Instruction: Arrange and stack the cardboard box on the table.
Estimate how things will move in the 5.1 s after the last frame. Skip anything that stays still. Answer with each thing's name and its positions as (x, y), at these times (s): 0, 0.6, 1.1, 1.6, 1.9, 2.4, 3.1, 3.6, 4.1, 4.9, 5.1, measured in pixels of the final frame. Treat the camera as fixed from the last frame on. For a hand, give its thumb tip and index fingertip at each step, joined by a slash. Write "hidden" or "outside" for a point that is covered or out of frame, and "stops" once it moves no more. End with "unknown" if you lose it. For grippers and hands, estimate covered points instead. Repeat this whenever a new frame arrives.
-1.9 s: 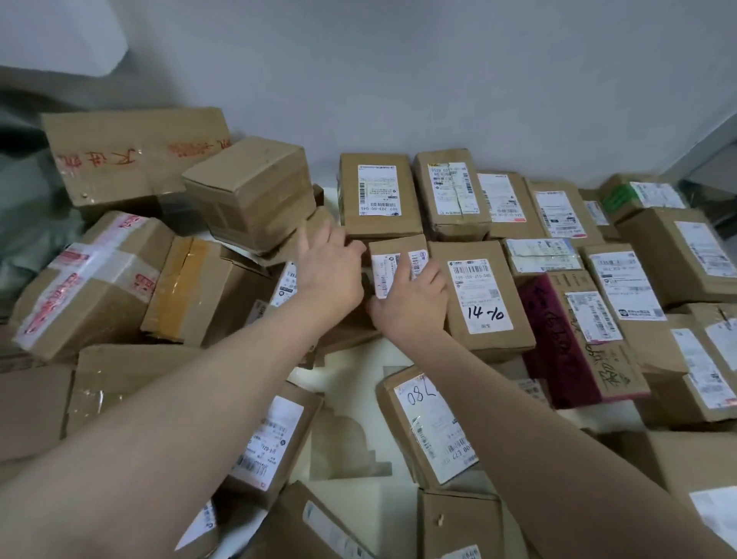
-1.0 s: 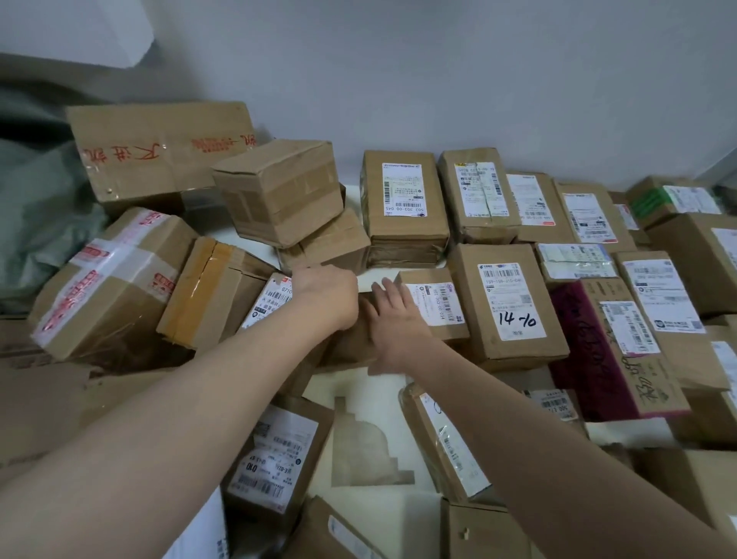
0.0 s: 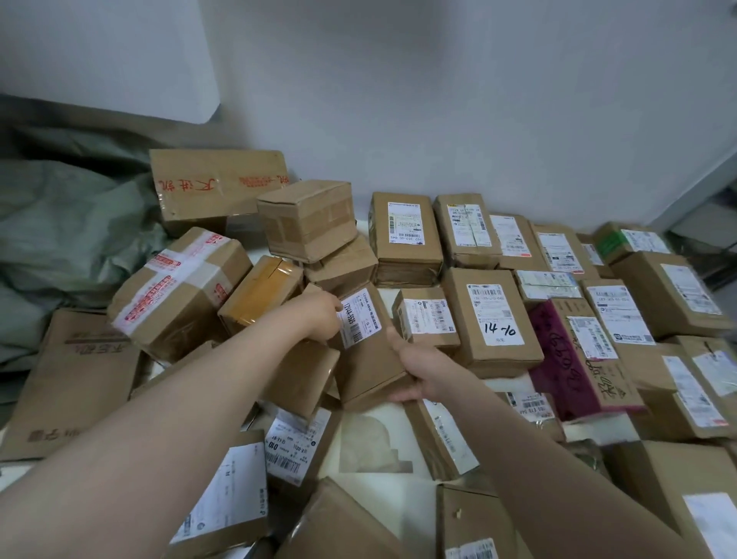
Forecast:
deep taped box with shipping label: (307, 219) (309, 210) (309, 205) (242, 211) (242, 218) (250, 202) (305, 198) (305, 198) (305, 198) (289, 247) (302, 253)
plain taped brown box: (344, 266) (344, 266) (344, 266) (339, 255) (342, 258) (340, 247) (402, 206) (404, 203) (404, 219) stops
small narrow labeled box: hidden hidden hidden (330, 214) (330, 214) (330, 214) (335, 217) (357, 240) (351, 228) stops
large box with red characters: (219, 187) (219, 187) (219, 187) (219, 187) (219, 187) (219, 187) (219, 187) (219, 187) (226, 190) (272, 215) (283, 216)
left hand: (336, 314)/(342, 302) (326, 231)/(278, 196) (326, 220)/(269, 167) (317, 253)/(288, 223) (299, 215)/(302, 195) (296, 204)/(294, 204) (330, 235)/(321, 203) (356, 229)/(339, 214) (272, 173)/(237, 147) (258, 241)/(235, 229) (265, 255)/(249, 208)
right hand: (381, 332)/(387, 353) (376, 326)/(384, 320) (333, 349)/(360, 294) (359, 264)/(370, 256) (347, 264)/(357, 221) (341, 249)/(346, 212) (388, 199)/(420, 178) (388, 206)/(426, 176) (365, 203)/(383, 182) (327, 248)/(339, 247) (311, 248)/(340, 251)

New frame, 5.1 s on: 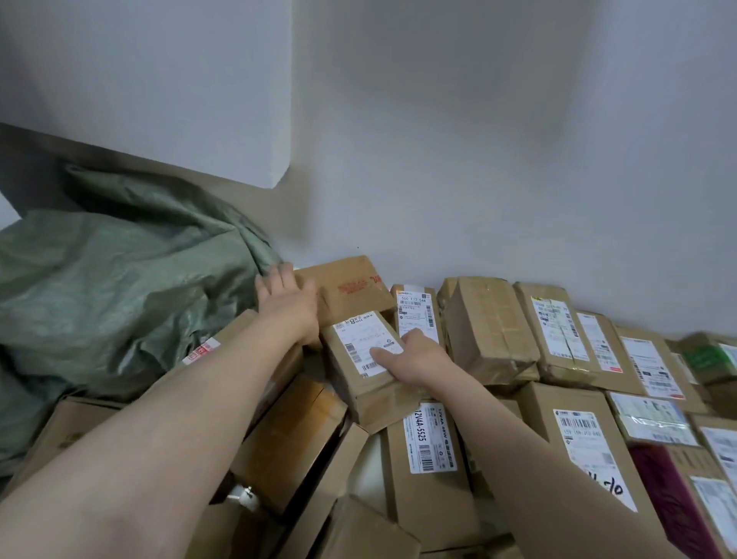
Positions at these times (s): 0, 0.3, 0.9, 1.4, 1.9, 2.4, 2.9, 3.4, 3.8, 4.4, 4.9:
deep taped box with shipping label: (371, 367) (365, 366) (356, 361) (356, 365) (381, 301) (363, 291) (362, 291) (365, 288) (361, 289) stops
large box with red characters: (336, 292) (332, 294) (314, 286) (318, 284) (311, 295) (296, 292) (295, 291) stops
box with orange tape: (290, 441) (290, 441) (290, 441) (290, 441) (290, 441) (290, 441) (290, 441) (290, 441) (290, 441) (290, 441) (299, 501)
flat mailer box with small label: (326, 490) (326, 490) (326, 490) (326, 490) (326, 490) (326, 490) (326, 490) (326, 490) (326, 490) (326, 490) outside
left hand: (314, 343)/(302, 283) (304, 343)/(304, 275) (282, 302)/(279, 311) (320, 314)/(299, 277) (283, 296)/(277, 288) (290, 310)/(271, 290) (297, 326)/(285, 282) (358, 341)/(375, 296) (350, 335)/(369, 292) (335, 359)/(340, 326) (341, 496)/(328, 415)
right hand: (372, 345)/(401, 346) (367, 355)/(386, 365) (402, 343)/(399, 348) (352, 376)/(380, 327) (363, 304)/(411, 300) (332, 295)/(386, 288) (384, 320)/(402, 311) (402, 338)/(422, 323) (416, 353)/(426, 311) (375, 381)/(378, 408) (333, 461)/(360, 471)

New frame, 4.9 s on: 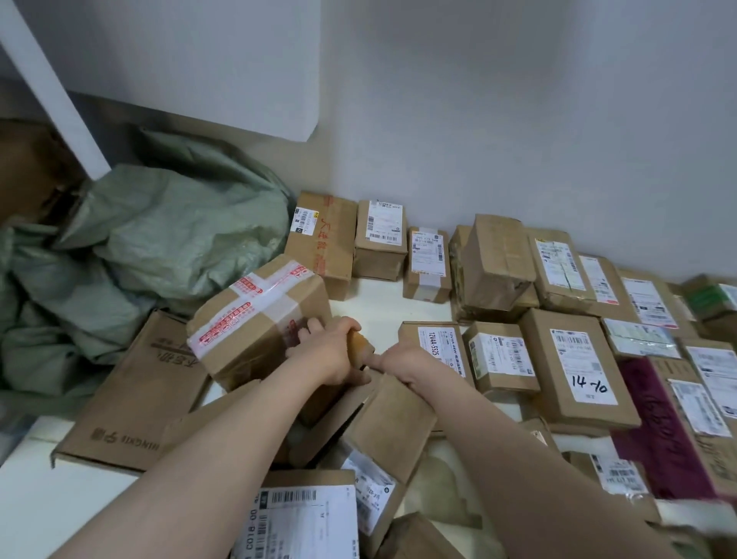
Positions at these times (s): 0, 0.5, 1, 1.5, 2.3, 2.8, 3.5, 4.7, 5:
box with orange tape: (340, 369) (337, 339) (339, 333) (354, 330) (378, 305) (418, 304) (355, 313) (303, 332) (303, 332)
flat mailer box with small label: (340, 415) (390, 353) (399, 333) (405, 343) (359, 359) stops
box with red and white tape: (256, 320) (256, 320) (256, 320) (256, 320) (256, 320) (256, 320) (263, 288) (253, 300) (301, 312)
left hand: (370, 376)/(358, 323) (368, 320)/(343, 282) (369, 311)/(341, 277) (378, 294)/(351, 264) (401, 287)/(355, 236) (371, 317)/(376, 246) (279, 324)/(225, 261) (272, 349)/(251, 266) (301, 344)/(303, 301)
right hand: (363, 355)/(385, 365) (432, 309)/(437, 307) (431, 292)/(438, 296) (405, 311)/(409, 310) (428, 273)/(413, 296) (432, 300)/(437, 296) (371, 291)/(396, 321) (294, 267)/(308, 287) (320, 296)/(356, 299)

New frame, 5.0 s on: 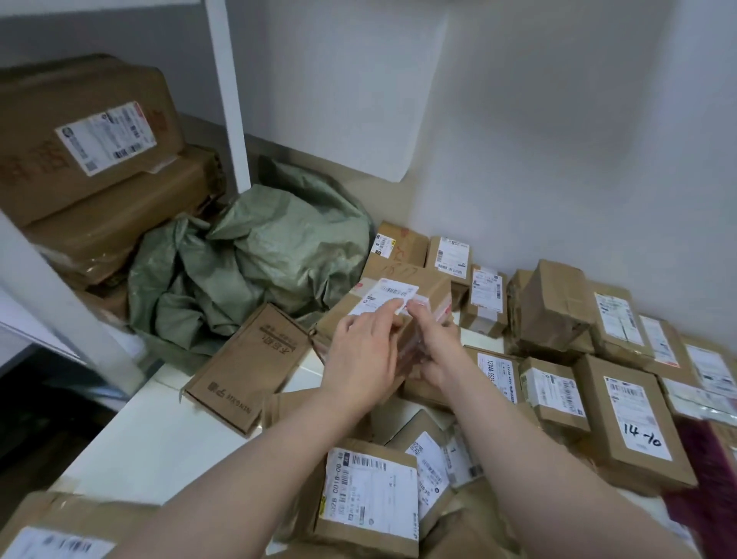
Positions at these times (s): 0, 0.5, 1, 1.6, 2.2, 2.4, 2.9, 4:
box with red and white tape: (383, 313) (378, 340) (332, 318) (329, 316) (326, 322) (326, 322) (335, 321) (328, 315)
flat printed Konka box: (248, 367) (250, 361) (257, 365) (254, 342) (247, 345) (246, 341) (266, 309) outside
medium box with long white label: (466, 536) (466, 536) hidden hidden hidden hidden hidden outside
left hand: (393, 332)/(398, 299) (273, 373)/(229, 356) (253, 376)/(221, 355) (232, 348)/(229, 333) (230, 354)/(228, 341) (229, 353)/(226, 340) (246, 337)/(239, 316) outside
right hand: (405, 301)/(429, 312) (413, 318)/(409, 318) (349, 283)/(343, 294) (343, 280)/(357, 288) (338, 307)/(362, 285) (337, 314)/(363, 286) (361, 303)/(366, 309) outside

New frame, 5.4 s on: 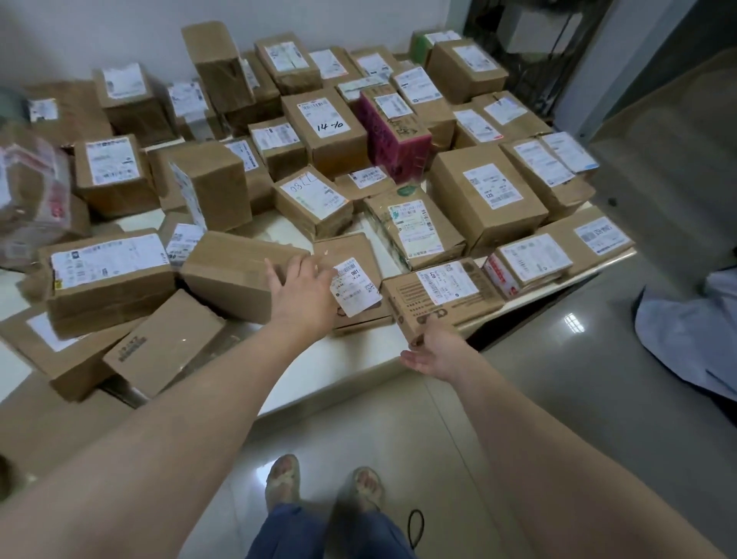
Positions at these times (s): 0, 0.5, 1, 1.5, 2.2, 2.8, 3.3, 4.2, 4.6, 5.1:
box with red and white tape: (32, 196) (32, 196) (32, 196) (32, 196) (32, 196) (32, 196) (32, 196) outside (10, 198) (8, 199)
small box with label marked 1: (210, 186) (210, 186) (210, 186) (210, 176) (170, 184) (226, 171) (239, 172) (184, 214) stops
medium box with long white label: (244, 274) (239, 271) (250, 288) (269, 249) (260, 268) (267, 265) stops
squat box with shipping label: (182, 240) (182, 240) (182, 240) (182, 240) (182, 240) (182, 240) (193, 228) (140, 240) (132, 238) (159, 235)
left hand: (336, 300)/(334, 263) (300, 284)/(296, 244) (219, 229)/(234, 201) (207, 197)/(159, 147) (185, 191)/(136, 138) (162, 133)/(173, 130) (197, 257)/(180, 205) (35, 198)/(13, 171) outside outside
right hand: (419, 325)/(411, 327) (405, 322)/(413, 320) (242, 284)/(278, 223) (246, 237)/(302, 228) (233, 276)/(250, 262) (189, 165)/(241, 168) (232, 167)/(255, 178) (197, 207)/(209, 199) (75, 226)/(93, 233) outside

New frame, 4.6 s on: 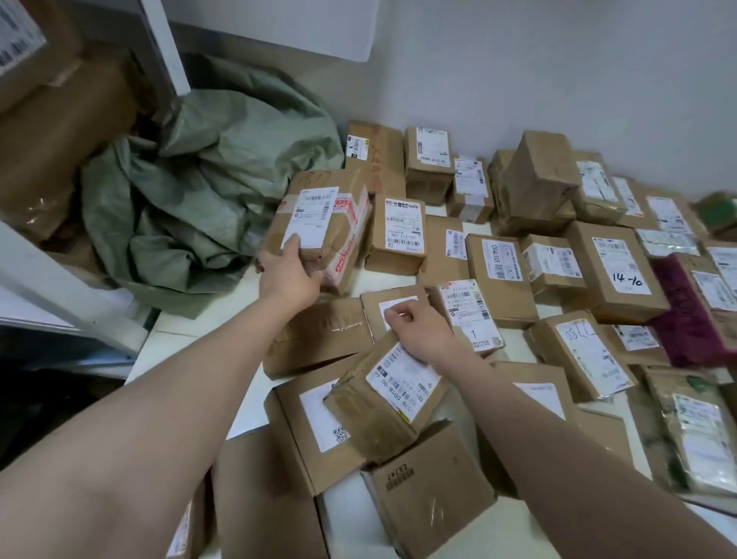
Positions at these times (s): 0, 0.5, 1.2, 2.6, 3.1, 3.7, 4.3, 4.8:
box with red-edged shipping label: (188, 524) (188, 524) (85, 533) (151, 360) (151, 360) (151, 360) (166, 337) (167, 339)
wide flat mailer box: (263, 496) (263, 496) (271, 522) (203, 500) (186, 552) (152, 490) (170, 488) (170, 488)
left hand: (322, 270)/(292, 233) (279, 314)/(248, 282) (201, 484)/(146, 397) (165, 404)/(192, 379) (174, 468)/(174, 436) (185, 557)/(216, 448) (261, 360)/(262, 312) (219, 333)/(243, 294)
right hand: (388, 306)/(389, 310) (333, 326)/(329, 312) (230, 536)/(248, 464) (164, 527)/(222, 468) (164, 555)/(193, 519) (250, 435)/(248, 409) (293, 399)/(301, 370) (290, 366)/(281, 295)

